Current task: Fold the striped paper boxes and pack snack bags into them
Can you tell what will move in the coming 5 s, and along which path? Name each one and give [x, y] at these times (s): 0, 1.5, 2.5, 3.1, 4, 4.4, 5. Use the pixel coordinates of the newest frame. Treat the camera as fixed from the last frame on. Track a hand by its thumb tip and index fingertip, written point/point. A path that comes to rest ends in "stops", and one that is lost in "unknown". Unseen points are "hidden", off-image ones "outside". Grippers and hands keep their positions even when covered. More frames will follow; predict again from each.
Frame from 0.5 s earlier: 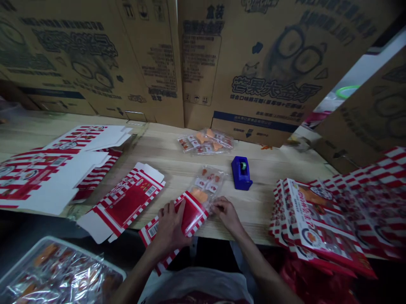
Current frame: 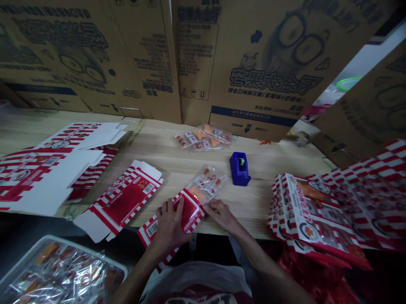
red and white striped paper box: [171, 228] [177, 222] [203, 245] [201, 250] [205, 248] stops
left hand: [186, 233]/[180, 199] [192, 223]/[174, 194] [193, 209]/[187, 215] [189, 212]/[190, 214] [196, 212]/[198, 207] [196, 212]/[196, 208] [199, 207]/[197, 208]
right hand: [202, 206]/[207, 217] [204, 205]/[215, 205] [216, 207]/[219, 210] [210, 211]/[209, 206] [218, 210]/[222, 208] [216, 209]/[220, 207] [209, 204]/[218, 207]

